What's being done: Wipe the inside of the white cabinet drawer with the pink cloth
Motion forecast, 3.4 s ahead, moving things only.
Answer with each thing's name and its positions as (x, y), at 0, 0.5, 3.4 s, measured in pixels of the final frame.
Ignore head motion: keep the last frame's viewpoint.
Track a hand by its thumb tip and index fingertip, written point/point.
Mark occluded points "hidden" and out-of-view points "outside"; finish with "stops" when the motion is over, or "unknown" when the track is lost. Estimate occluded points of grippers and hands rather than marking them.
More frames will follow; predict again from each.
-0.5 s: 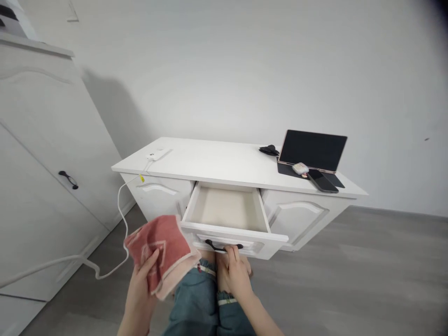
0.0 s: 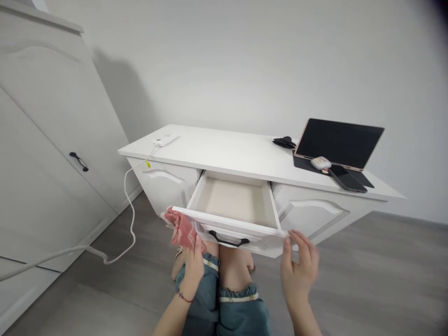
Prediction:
pink cloth: (187, 230) (205, 223) (209, 224)
white drawer with black handle: (230, 228) (232, 226) (231, 219)
right hand: (284, 242)/(286, 233) (294, 234)/(289, 228) (296, 226)/(289, 227)

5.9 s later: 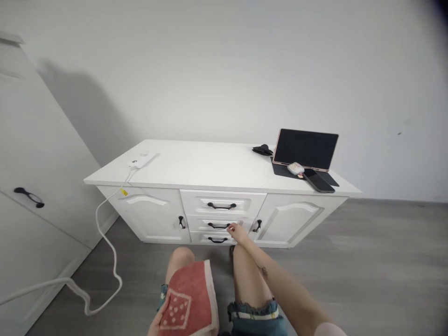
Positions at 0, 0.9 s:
right hand: (226, 230)/(227, 232) (218, 233)/(219, 228)

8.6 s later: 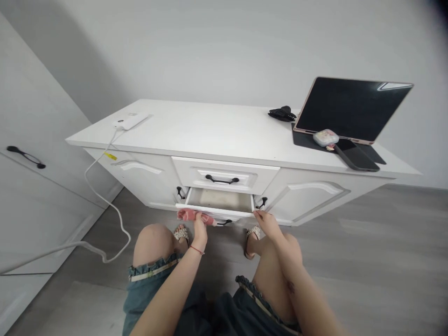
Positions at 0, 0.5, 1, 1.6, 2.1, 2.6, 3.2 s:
pink cloth: hidden (245, 222) (215, 220) (185, 218) (218, 220) (223, 220) (172, 216)

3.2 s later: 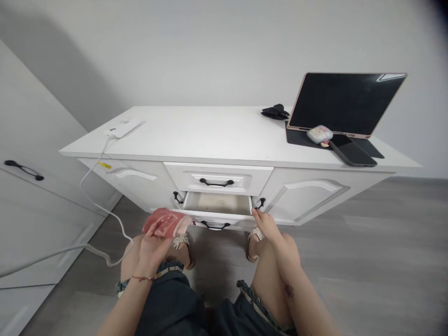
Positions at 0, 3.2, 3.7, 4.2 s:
pink cloth: (167, 223) hidden (173, 255) (164, 258)
white drawer with black handle: (216, 217) (215, 199) stops

